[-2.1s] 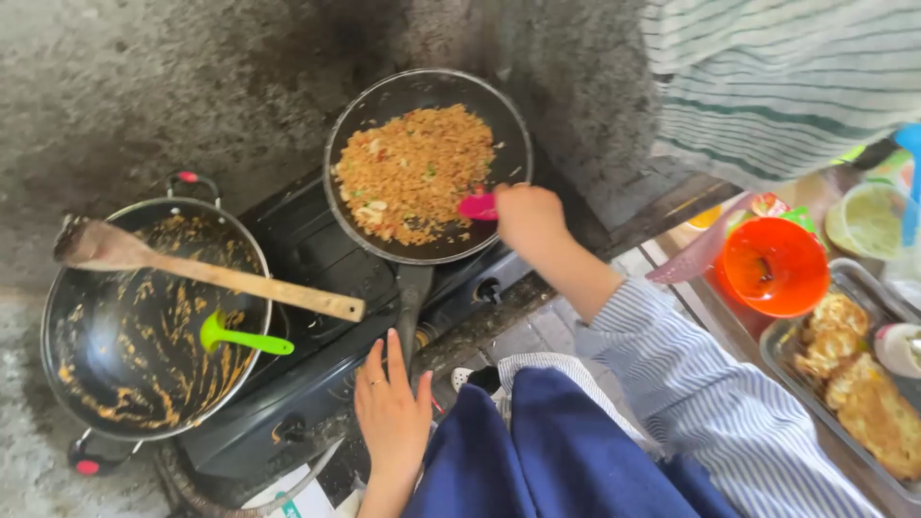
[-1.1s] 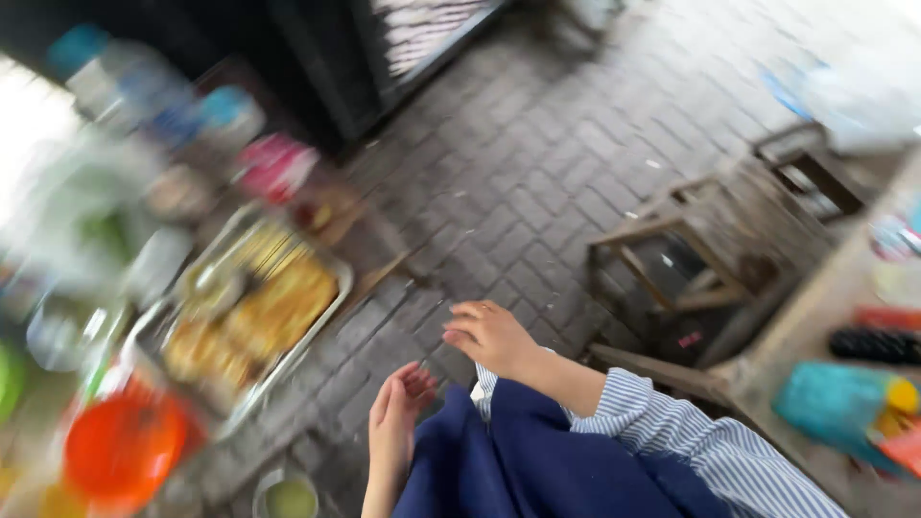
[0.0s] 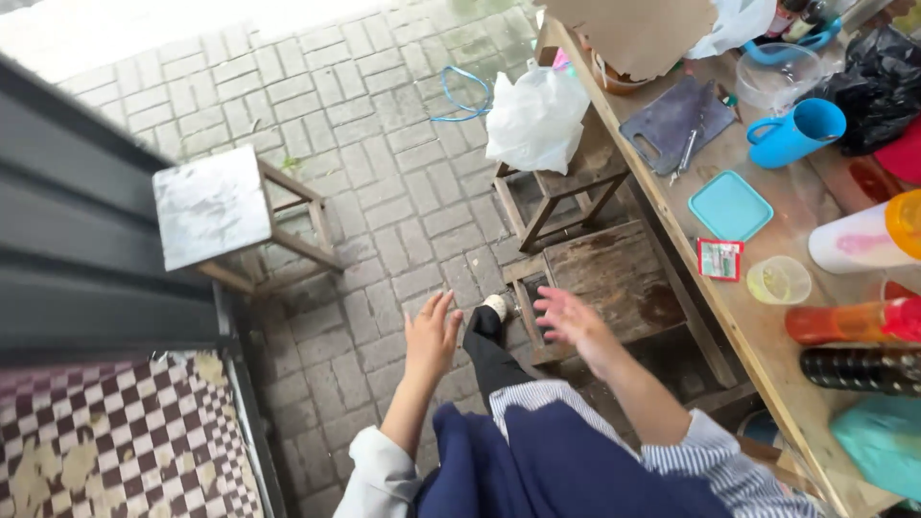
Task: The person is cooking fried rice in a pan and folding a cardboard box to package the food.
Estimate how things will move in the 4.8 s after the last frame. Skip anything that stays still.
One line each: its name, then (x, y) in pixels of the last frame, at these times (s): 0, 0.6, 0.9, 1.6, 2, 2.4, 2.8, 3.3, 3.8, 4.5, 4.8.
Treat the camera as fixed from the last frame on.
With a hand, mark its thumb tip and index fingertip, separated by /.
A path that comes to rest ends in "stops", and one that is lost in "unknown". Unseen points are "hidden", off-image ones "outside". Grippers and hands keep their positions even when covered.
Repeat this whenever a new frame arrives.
brown foldable cardboard food box: (633, 29) (633, 29) (621, 54) outside outside outside outside outside outside (548, 385) (506, 496)
stack of flat cardboard box blanks: (633, 29) (633, 29) (621, 54) outside outside outside outside outside outside outside hidden
left hand: (460, 311)/(452, 292) (500, 37)/(496, 40) (538, 9)/(525, 16) outside outside outside outside outside outside (646, 323)/(699, 321) (626, 504)/outside
right hand: (546, 311)/(541, 288) (665, 100)/(669, 98) (682, 104)/(692, 117) outside outside outside (727, 20)/(750, 23) outside outside (511, 478)/(502, 456) outside

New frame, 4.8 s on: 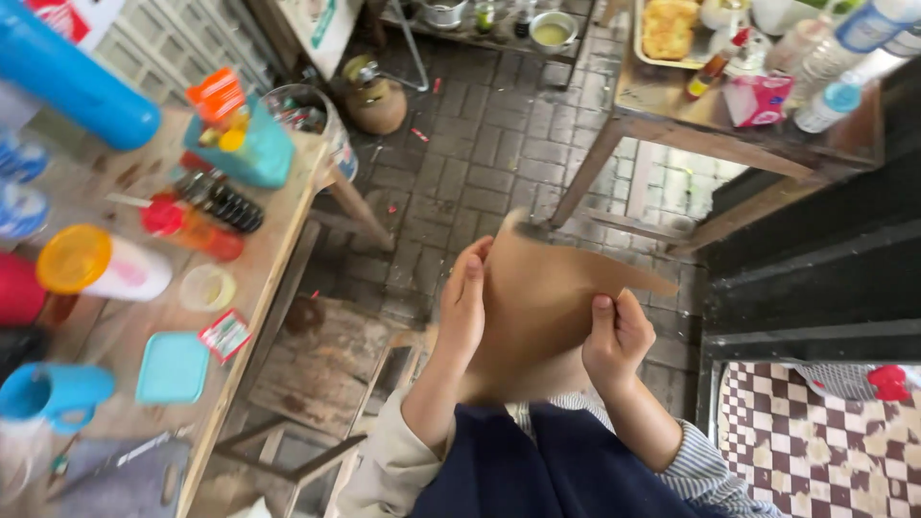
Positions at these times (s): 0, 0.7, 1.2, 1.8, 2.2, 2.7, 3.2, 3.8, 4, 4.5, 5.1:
brown foldable cardboard food box: (547, 309) (483, 46) outside outside outside outside outside outside outside outside outside
left hand: (471, 255)/(489, 239) (423, 45)/(433, 63) outside outside outside outside outside outside outside outside outside
right hand: (610, 294)/(600, 319) (556, 29)/(565, 18) outside outside outside outside outside outside outside outside outside

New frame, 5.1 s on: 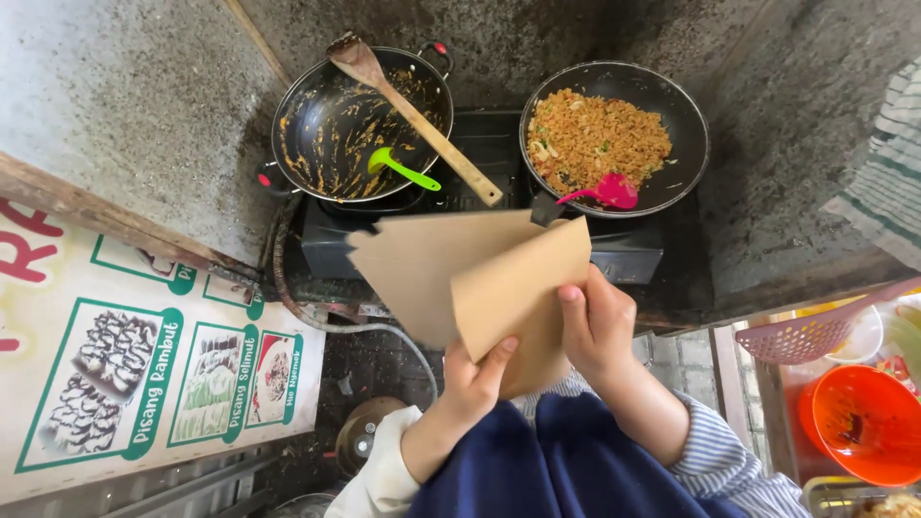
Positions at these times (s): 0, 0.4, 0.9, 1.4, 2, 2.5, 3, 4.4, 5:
brown foldable cardboard food box: (482, 295) (467, 317) (465, 290) (516, 261) (526, 233) (459, 243) (429, 296) (465, 229) (376, 245)
left hand: (508, 341)/(501, 317) (449, 355)/(460, 326) (347, 311)/(289, 264) (413, 316)/(414, 285) (439, 299)/(381, 262) (461, 360)/(452, 356) (382, 343)/(384, 344) (417, 340)/(418, 344) (383, 397)/(399, 394)
right hand: (569, 289)/(565, 296) (566, 324)/(585, 251) (555, 291)/(558, 294) (593, 306)/(593, 302) (621, 261)/(618, 258) (571, 264)/(636, 209) (509, 312)/(506, 310) (555, 200)/(543, 216) (499, 299)/(496, 255)

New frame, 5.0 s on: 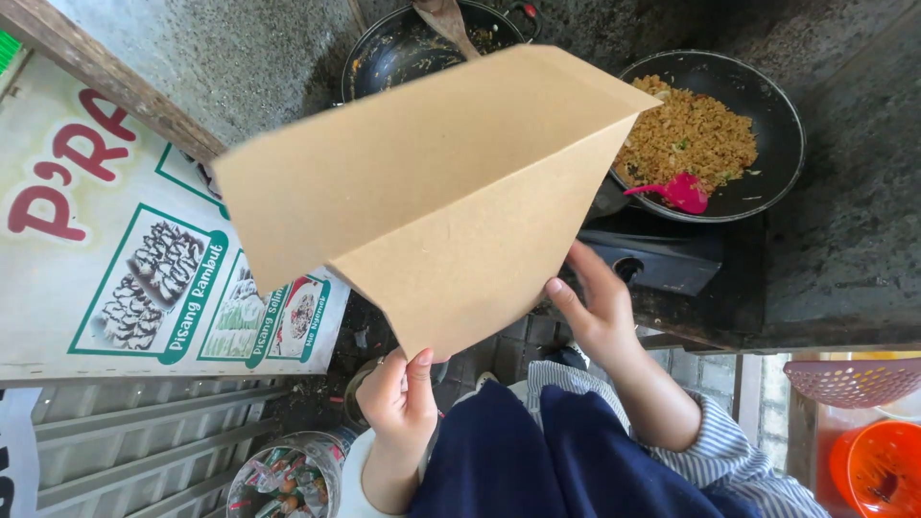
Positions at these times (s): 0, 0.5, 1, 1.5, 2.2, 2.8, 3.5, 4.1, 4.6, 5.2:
brown foldable cardboard food box: (439, 201) (432, 264) (443, 294) (467, 393) (481, 369) (471, 385) (486, 289) (498, 335) (505, 372) (528, 406)
left hand: (422, 354)/(436, 354) (431, 375)/(424, 355) (426, 393)/(403, 341) (403, 387)/(401, 361) (378, 335)/(397, 343) (407, 405)/(431, 402) (419, 284)/(401, 268) (449, 323)/(436, 305) (433, 349)/(433, 327) (481, 374)/(490, 385)
right hand: (553, 280)/(555, 235) (520, 302)/(529, 315) (538, 327)/(525, 309) (560, 347)/(545, 352) (615, 310)/(572, 333) (514, 289)/(567, 289) (546, 256)/(558, 266) (551, 306)/(550, 296) (557, 319)/(555, 315) (488, 330)/(504, 339)

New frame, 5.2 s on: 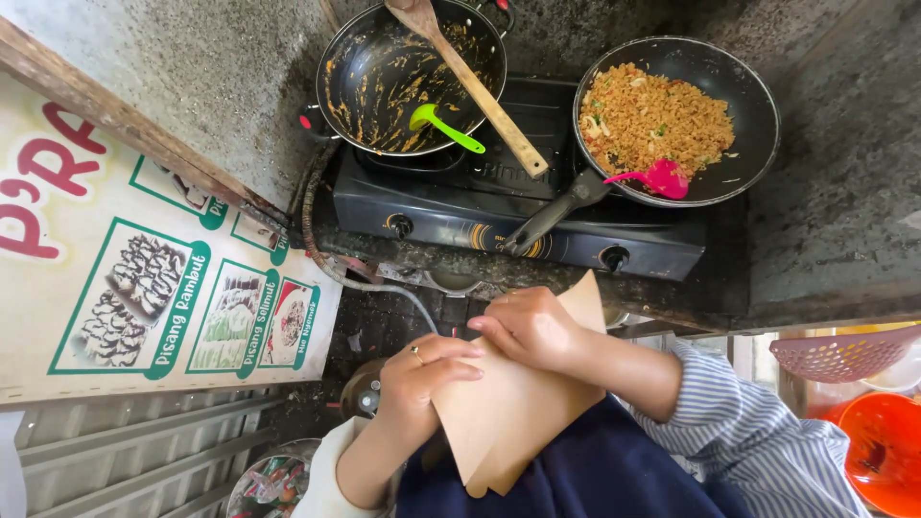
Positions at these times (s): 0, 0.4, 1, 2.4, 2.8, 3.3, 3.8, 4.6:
brown foldable cardboard food box: (518, 396) (488, 370) (490, 302) (454, 294) (462, 234) (460, 281) (480, 379) (463, 380)
left hand: (469, 366)/(479, 377) (403, 335)/(397, 320) (453, 360)/(431, 345) (463, 291)/(449, 271) (480, 296)/(471, 275) (484, 306)/(481, 285) (481, 361)/(480, 349) (465, 362)/(461, 358)
right hand: (476, 323)/(493, 331) (554, 239)/(541, 249) (562, 289)/(585, 230) (510, 311)/(508, 265) (508, 300)/(528, 296) (508, 315)/(512, 284) (488, 336)/(466, 330) (491, 346)/(470, 344)

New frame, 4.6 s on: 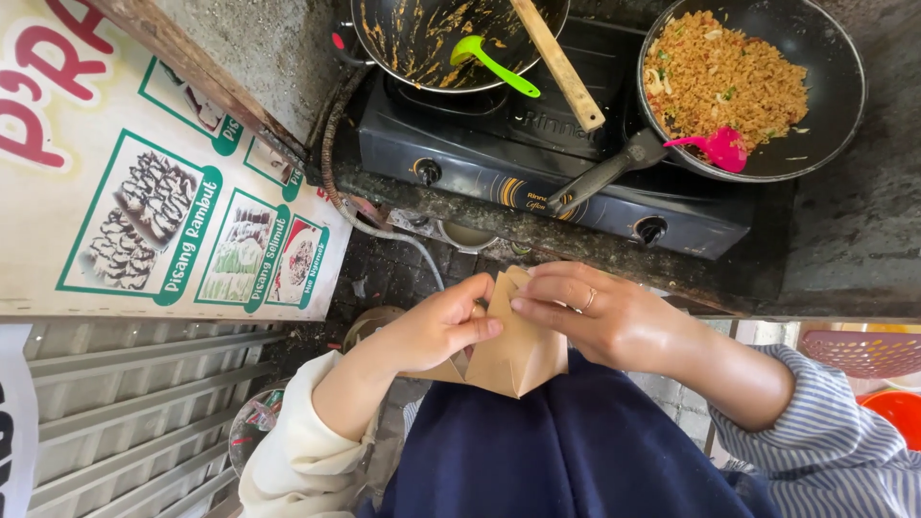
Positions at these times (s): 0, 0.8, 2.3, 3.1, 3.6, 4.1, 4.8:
brown foldable cardboard food box: (507, 342) (472, 274) (560, 476) outside outside (573, 512) outside
left hand: (503, 323)/(498, 319) (537, 367)/(535, 373) outside/(617, 505) outside/(584, 515) outside outside (597, 480)/(592, 487)
right hand: (552, 313)/(525, 307) (573, 239)/(562, 205) outside/(651, 512) outside outside outside/(630, 517) (651, 506)/(650, 501)

